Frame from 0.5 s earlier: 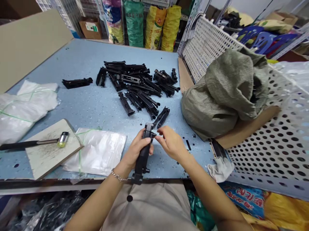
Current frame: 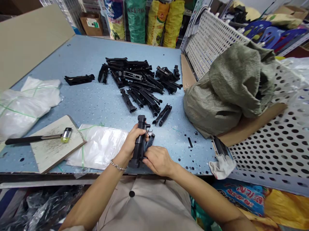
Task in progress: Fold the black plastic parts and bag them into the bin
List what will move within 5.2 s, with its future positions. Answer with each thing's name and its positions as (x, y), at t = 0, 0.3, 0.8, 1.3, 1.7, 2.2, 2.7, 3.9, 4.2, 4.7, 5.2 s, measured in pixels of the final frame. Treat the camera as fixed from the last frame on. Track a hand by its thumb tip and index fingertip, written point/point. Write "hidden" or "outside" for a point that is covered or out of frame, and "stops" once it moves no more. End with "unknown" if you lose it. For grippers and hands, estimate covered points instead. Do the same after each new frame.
black plastic folding part: (139, 142) (139, 144) (144, 156) stops
black plastic folding part: (163, 115) (165, 113) (153, 125) (170, 116) hidden hidden hidden hidden hidden hidden hidden
black plastic folding part: (128, 101) (128, 101) (128, 101) (128, 101) (127, 99) (132, 104) (142, 133) (159, 144) stops
black plastic folding part: hidden hidden hidden hidden hidden hidden hidden (134, 132) (140, 138) (129, 140) (146, 141)
black plastic folding part: hidden hidden hidden hidden hidden hidden hidden (156, 104) (156, 104) (156, 104) (148, 117)
left hand: (143, 130)/(144, 126) (141, 134)/(142, 130) (156, 124)/(150, 114) (152, 126)/(147, 110) (133, 112)/(128, 104) (136, 108)/(133, 102) (147, 132)/(146, 126) (142, 125)/(139, 117) (143, 128)/(142, 123) (129, 129)/(132, 133) (141, 130)/(131, 116)
right hand: (144, 163)/(146, 162) (157, 121)/(159, 116) (160, 143)/(159, 138) (169, 130)/(173, 111) (249, 81)/(265, 73) (195, 104)/(194, 95) (153, 122)/(152, 129) (155, 127)/(152, 126) (145, 123)/(148, 127) (139, 133)/(143, 136) (155, 119)/(151, 118)

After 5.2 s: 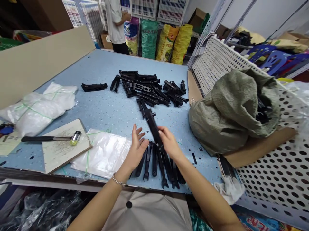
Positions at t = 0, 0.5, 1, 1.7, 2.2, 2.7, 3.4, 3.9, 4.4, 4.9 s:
black plastic folding part: (154, 128) (149, 144) (134, 146) (133, 154) (127, 149) (115, 145) (110, 141) (99, 144) (96, 168) (22, 200)
clear plastic bag: hidden hidden hidden hidden (112, 153) (106, 154) (101, 153) (100, 158) (96, 161) (37, 191)
left hand: (146, 140)/(137, 126) (151, 141)/(145, 126) (138, 138)/(137, 131) (131, 147)/(127, 143) (110, 154)/(110, 159) (106, 155)/(100, 151) (95, 151)/(90, 153) (91, 159)/(90, 160) (89, 168)/(94, 147) outside/(54, 215)
right hand: (160, 131)/(156, 129) (160, 128)/(157, 136) (154, 151)/(155, 155) (140, 167)/(143, 147) (135, 160)/(134, 154) (128, 155)/(123, 151) (121, 151)/(118, 150) (114, 147)/(112, 149) (116, 162)/(110, 175) (115, 183)/(111, 172)

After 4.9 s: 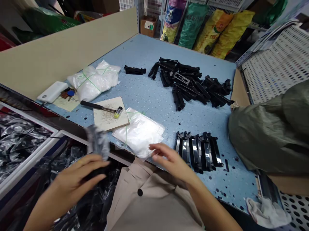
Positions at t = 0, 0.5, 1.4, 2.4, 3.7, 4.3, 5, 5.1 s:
black plastic folding part: (194, 152) (194, 152) (194, 152) (194, 152) (191, 151) (184, 146) (174, 137) (173, 135)
black plastic folding part: (182, 146) (176, 149) hidden (155, 147) hidden hidden hidden hidden
left hand: (101, 173)/(108, 164) (131, 153)/(130, 153) (137, 135)/(141, 136) (140, 137)/(145, 126) (61, 178)/(64, 181) (156, 136)/(156, 140) (138, 131)/(133, 132) (139, 130)/(134, 130)
right hand: (156, 158)/(151, 148) (179, 156)/(183, 154) unknown

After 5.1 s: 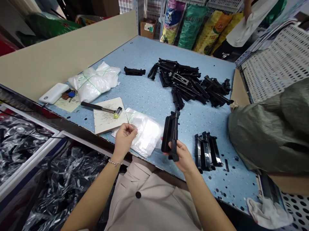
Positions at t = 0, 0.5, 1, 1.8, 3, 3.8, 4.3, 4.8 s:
black plastic folding part: (202, 153) (202, 153) (202, 153) (202, 153) (202, 153) (202, 153) (201, 151) (192, 160)
black plastic folding part: (170, 135) (165, 131) (163, 142) (149, 139) hidden hidden hidden hidden
clear plastic bag: (145, 130) (145, 133) (154, 132) (148, 135) (73, 186) hidden hidden hidden
clear plastic bag: hidden hidden hidden (166, 121) (152, 126) (165, 130) (175, 138) (186, 137)
left hand: (138, 131)/(133, 130) (139, 135)/(139, 135) (148, 147)/(157, 133) (150, 162)/(153, 143) (76, 179)/(70, 186) (161, 133)/(160, 136) (161, 136)/(168, 135) (172, 142)/(179, 129)
right hand: (169, 143)/(165, 141) (161, 138)/(160, 139) (163, 151)/(158, 146) (150, 149)/(150, 140) (160, 124)/(158, 123) (161, 136)/(163, 132) (197, 149)/(199, 147) (200, 168)/(190, 157)

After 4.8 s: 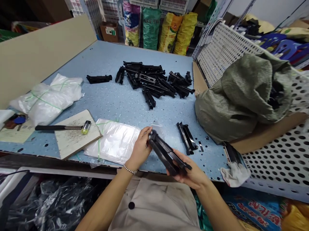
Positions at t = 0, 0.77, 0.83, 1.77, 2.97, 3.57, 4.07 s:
black plastic folding part: (186, 138) (186, 138) (186, 138) (182, 136) (125, 129) (125, 131) (123, 132)
black plastic folding part: (167, 154) (147, 138) (146, 138) hidden hidden hidden hidden
clear plastic bag: (156, 135) (143, 137) (144, 136) hidden hidden hidden hidden
left hand: (149, 142)/(152, 128) (133, 157)/(145, 142) (136, 159)/(148, 145) (93, 177)/(91, 185) (119, 141)/(118, 142) (103, 144)/(107, 144) (118, 141)/(117, 138)
right hand: (174, 159)/(167, 151) (149, 148)/(154, 133) (148, 148)/(151, 136) (185, 144)/(183, 142) (129, 137)/(126, 137) (127, 137)/(124, 138) (126, 140)/(123, 141)

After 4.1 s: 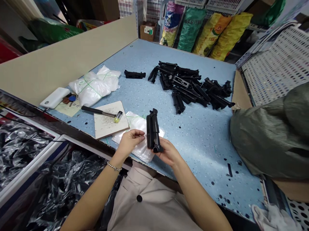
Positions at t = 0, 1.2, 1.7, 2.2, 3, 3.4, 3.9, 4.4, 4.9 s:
black plastic folding part: (154, 131) (147, 136) hidden hidden hidden hidden hidden hidden hidden
black plastic folding part: hidden hidden hidden hidden hidden hidden (175, 114) (183, 169) (172, 161)
pile of black plastic parts: (187, 84) (187, 84) (187, 84) (187, 84) (182, 86) (187, 101) (203, 103) stops
left hand: (144, 137)/(143, 134) (144, 157)/(155, 142) unknown
right hand: (154, 139)/(150, 139) (151, 145)/(153, 136) (148, 154)/(145, 153) (176, 128)/(175, 128) (184, 78)/(187, 73) (195, 96)/(196, 92) (202, 119)/(201, 112) (206, 158)/(190, 147) (181, 171)/(176, 169)

